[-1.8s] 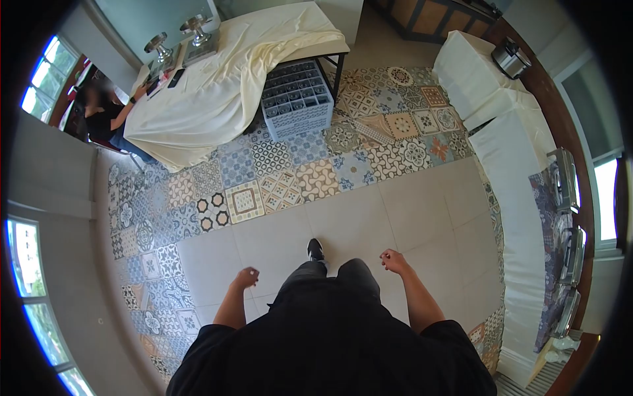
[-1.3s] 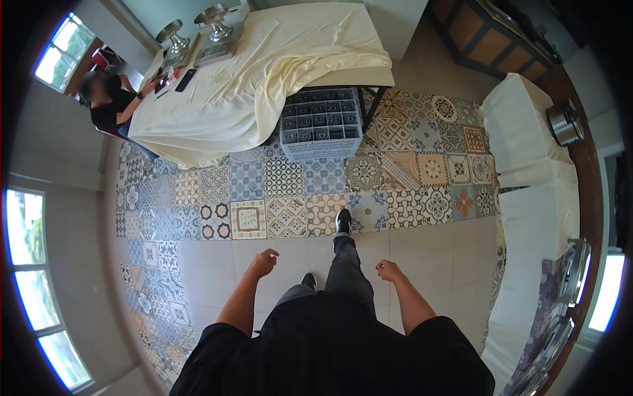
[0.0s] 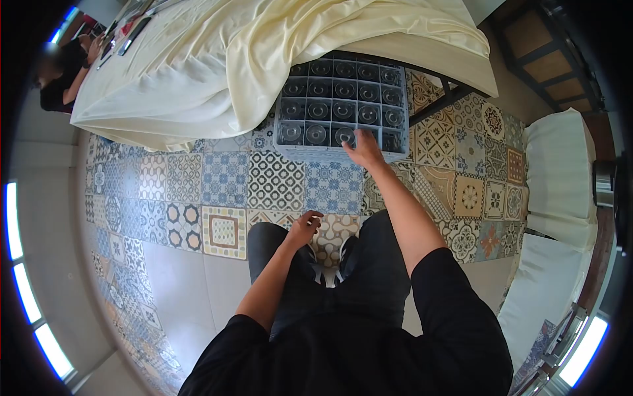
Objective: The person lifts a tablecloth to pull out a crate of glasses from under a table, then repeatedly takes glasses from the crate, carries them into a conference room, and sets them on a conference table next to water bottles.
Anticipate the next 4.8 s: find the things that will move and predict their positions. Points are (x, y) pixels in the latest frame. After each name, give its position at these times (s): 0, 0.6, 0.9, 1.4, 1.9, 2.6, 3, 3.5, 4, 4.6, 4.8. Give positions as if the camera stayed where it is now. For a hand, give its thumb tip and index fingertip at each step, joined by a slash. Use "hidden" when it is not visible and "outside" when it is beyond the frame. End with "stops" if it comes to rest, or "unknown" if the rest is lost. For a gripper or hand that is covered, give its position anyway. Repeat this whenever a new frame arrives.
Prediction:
clear stemmed glass: (343, 137) (341, 135) (340, 135) (349, 133) (338, 160) (314, 182) stops
clear stemmed glass: (316, 135) (316, 135) (316, 135) (316, 135) (316, 135) (316, 135) (316, 135) (313, 133) (316, 129) (321, 131) (324, 117)
left hand: (317, 220)/(321, 215) (323, 194)/(327, 191) (329, 192)/(332, 189) (334, 190)/(337, 186) (349, 188)/(340, 161) (333, 192)/(319, 173) (334, 191)/(319, 172) (331, 190)/(316, 172) (327, 186)/(312, 170) (331, 188)/(316, 171) (331, 187)/(317, 171)
right hand: (345, 144)/(358, 133) (336, 143)/(350, 130) (336, 143)/(350, 129) (361, 122)/(372, 117) (361, 160)/(355, 167) (331, 145)/(335, 143) (311, 141)/(319, 123) (308, 143)/(315, 125) (311, 137)/(323, 118) (328, 124)/(339, 122) (350, 125)/(344, 128)

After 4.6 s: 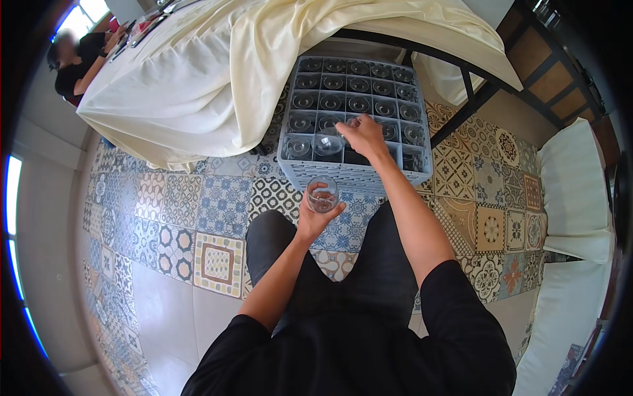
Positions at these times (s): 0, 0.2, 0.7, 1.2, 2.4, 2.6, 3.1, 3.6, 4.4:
clear stemmed glass: (321, 195) (321, 195) (325, 194) (327, 195) (117, 381) hidden hidden hidden hidden
clear stemmed glass: (333, 139) (337, 121) (364, 138) (371, 164) (568, 271) hidden hidden hidden hidden
right hand: (342, 128)/(354, 129) (367, 131)/(360, 136) (369, 159)/(357, 154) (356, 185)/(365, 158) outside/(527, 226) unknown

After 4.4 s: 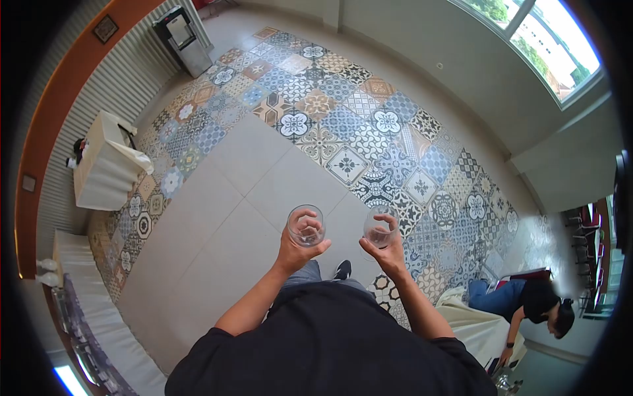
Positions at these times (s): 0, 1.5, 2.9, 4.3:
clear stemmed glass: (307, 226) (245, 12) outside outside
clear stemmed glass: (381, 227) (272, 3) outside outside
left hand: (327, 243)/(314, 216) (255, 11)/(247, 11) outside outside
right hand: (360, 243)/(375, 219) (265, 6)/(269, 4) outside outside

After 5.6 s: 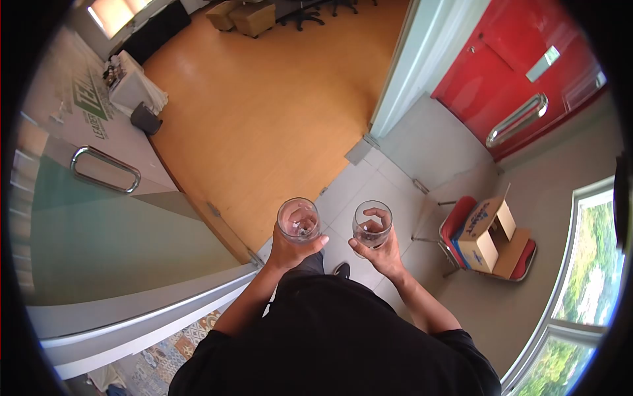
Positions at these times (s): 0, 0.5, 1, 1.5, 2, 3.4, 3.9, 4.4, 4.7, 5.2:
clear stemmed glass: (299, 220) (253, 93) (266, 32) outside outside outside outside outside stops
clear stemmed glass: (372, 224) (305, 93) (303, 29) outside outside outside outside outside stops
left hand: (325, 239)/(310, 212) (273, 102)/(259, 88) (279, 36)/(271, 31) (282, 2)/outside outside outside outside outside stops
right hand: (350, 241)/(366, 214) (290, 105)/(302, 92) (291, 34)/(301, 29) outside outside outside outside outside outside outside

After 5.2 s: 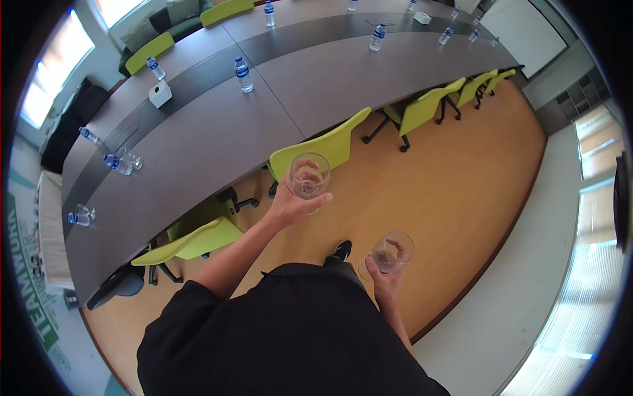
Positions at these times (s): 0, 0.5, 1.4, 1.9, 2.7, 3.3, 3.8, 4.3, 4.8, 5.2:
clear stemmed glass: (309, 177) (297, 84) (261, 68) stops
clear stemmed glass: (390, 253) (419, 139) (398, 72) (401, 73) (398, 72) (404, 42) (401, 37) (392, 38) stops
left hand: (329, 198)/(316, 168) (319, 83)/(297, 74) (276, 64)/(258, 64) (274, 64)/(256, 66) (274, 66)/(256, 73) (303, 90)/(292, 87) (322, 80)/(308, 77) (334, 87)/(318, 84) (339, 92)/(323, 89) (341, 94)/(325, 91)
right hand: (367, 260)/(390, 242) (405, 147)/(414, 130) (389, 76)/(394, 69) (391, 77)/(396, 69) (387, 76)/(392, 68) (397, 41)/(403, 38) (396, 35)/(403, 35) (387, 38)/(394, 36) stops

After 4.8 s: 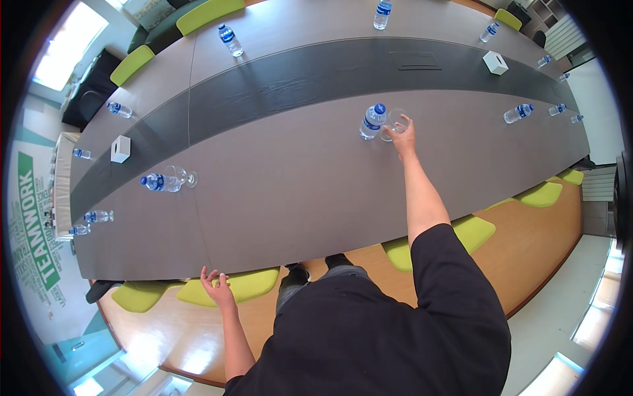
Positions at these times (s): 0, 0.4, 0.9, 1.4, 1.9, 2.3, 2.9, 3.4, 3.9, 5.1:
left hand: (222, 276)/(205, 268) (225, 278)/(208, 270) (226, 280)/(220, 275) (235, 353)/(223, 338) outside outside (226, 387)/(228, 385) (207, 386)/(209, 385) (142, 378)/(143, 376) (127, 380)/(128, 379)
right hand: (382, 128)/(402, 116) (383, 131)/(406, 114) (375, 173)/(384, 169) (211, 339)/(206, 343) (199, 392)/(202, 394) (181, 379)/(186, 383) (129, 360)/(132, 363) (121, 369)/(124, 371) (106, 356)/(108, 358) (109, 332)/(110, 331)

